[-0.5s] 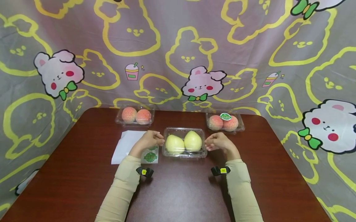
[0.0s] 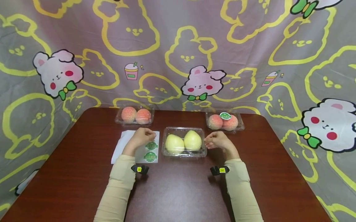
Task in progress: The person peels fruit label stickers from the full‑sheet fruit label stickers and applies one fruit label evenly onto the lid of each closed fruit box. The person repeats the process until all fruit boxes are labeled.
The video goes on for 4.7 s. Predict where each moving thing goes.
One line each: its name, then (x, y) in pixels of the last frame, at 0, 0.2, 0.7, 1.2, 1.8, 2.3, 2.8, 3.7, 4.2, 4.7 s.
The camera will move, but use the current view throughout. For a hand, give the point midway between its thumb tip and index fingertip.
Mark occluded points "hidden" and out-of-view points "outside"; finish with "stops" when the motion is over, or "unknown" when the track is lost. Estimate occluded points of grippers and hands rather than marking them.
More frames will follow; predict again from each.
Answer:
white sticker backing sheet: (137, 149) (137, 149) (137, 149) (137, 149) (138, 146) (139, 147) (141, 145) (141, 140) (141, 135) (141, 125)
round green fruit label: (151, 146) (151, 146) (151, 146) (151, 146) (151, 146) (151, 147) (153, 145) (155, 140) (155, 138) (155, 129)
left hand: (154, 136) (148, 134) (133, 134) (122, 137) (120, 145) (120, 146) (121, 145) (122, 137) (121, 132) (120, 126)
right hand: (205, 140) (206, 138) (206, 136) (206, 135) (207, 136) (207, 135) (208, 135) (208, 134) (206, 133) (205, 133)

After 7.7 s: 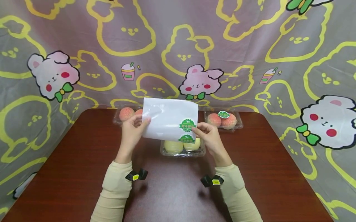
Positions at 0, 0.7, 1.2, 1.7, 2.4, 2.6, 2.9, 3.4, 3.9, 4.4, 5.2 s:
white sticker backing sheet: (170, 120) (174, 124) (176, 123) (181, 121) (181, 121) (181, 122) (181, 123) (179, 123) (181, 124) (180, 122) (189, 123)
round green fruit label: (187, 125) (185, 124) (178, 128) (179, 128) (178, 130) (178, 130) (177, 131) (176, 133) (179, 132) (182, 132) (178, 133)
left hand: (147, 118) (164, 123) (173, 127) (174, 128) (172, 127) (172, 127) (171, 128) (172, 128) (174, 129) (176, 131) (177, 133)
right hand: (193, 129) (190, 129) (184, 133) (186, 132) (181, 133) (181, 133) (181, 134) (187, 130) (191, 128) (193, 125) (200, 122)

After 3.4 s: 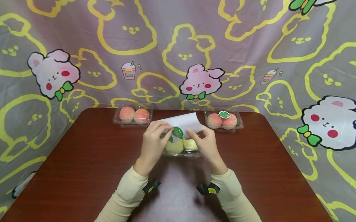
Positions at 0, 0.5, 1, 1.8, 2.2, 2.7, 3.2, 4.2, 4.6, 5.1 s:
white sticker backing sheet: (180, 123) (182, 124) (181, 122) (190, 123) (190, 122) (202, 125) (217, 126) (241, 138) (229, 147) (229, 151)
round green fruit label: (177, 133) (180, 132) (183, 133) (179, 133) (178, 133) (179, 123) (175, 121) (176, 122) (175, 121) (178, 125)
right hand: (188, 130) (192, 128) (194, 126) (201, 122) (202, 122) (214, 118) (231, 114) (250, 123) (244, 135) (244, 143)

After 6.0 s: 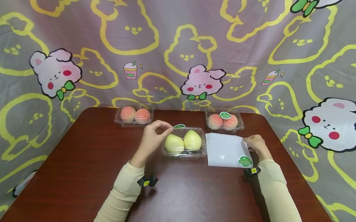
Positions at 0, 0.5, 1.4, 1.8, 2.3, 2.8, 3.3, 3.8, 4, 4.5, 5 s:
round green fruit label: (179, 126) (179, 127) (180, 128) (180, 129) (180, 129) (179, 129) (181, 131) (183, 133) (185, 135) stops
left hand: (172, 129) (172, 129) (173, 130) (173, 131) (172, 131) (173, 131) (175, 132) (178, 136) stops
right hand: (245, 143) (241, 138) (220, 134) (214, 134) (207, 138) (205, 141) stops

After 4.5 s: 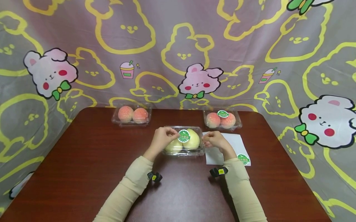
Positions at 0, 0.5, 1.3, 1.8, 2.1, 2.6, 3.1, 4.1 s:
left hand: (178, 136) (178, 135) (177, 136) (177, 136) (178, 136) (178, 137) (175, 134) (190, 143)

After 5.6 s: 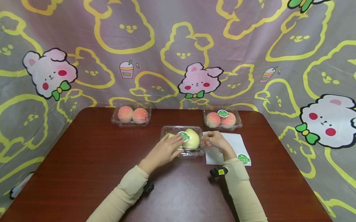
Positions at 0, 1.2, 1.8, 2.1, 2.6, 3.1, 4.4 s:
left hand: (184, 146) (174, 137) (164, 136) (161, 135) (158, 138) (160, 145) (159, 140)

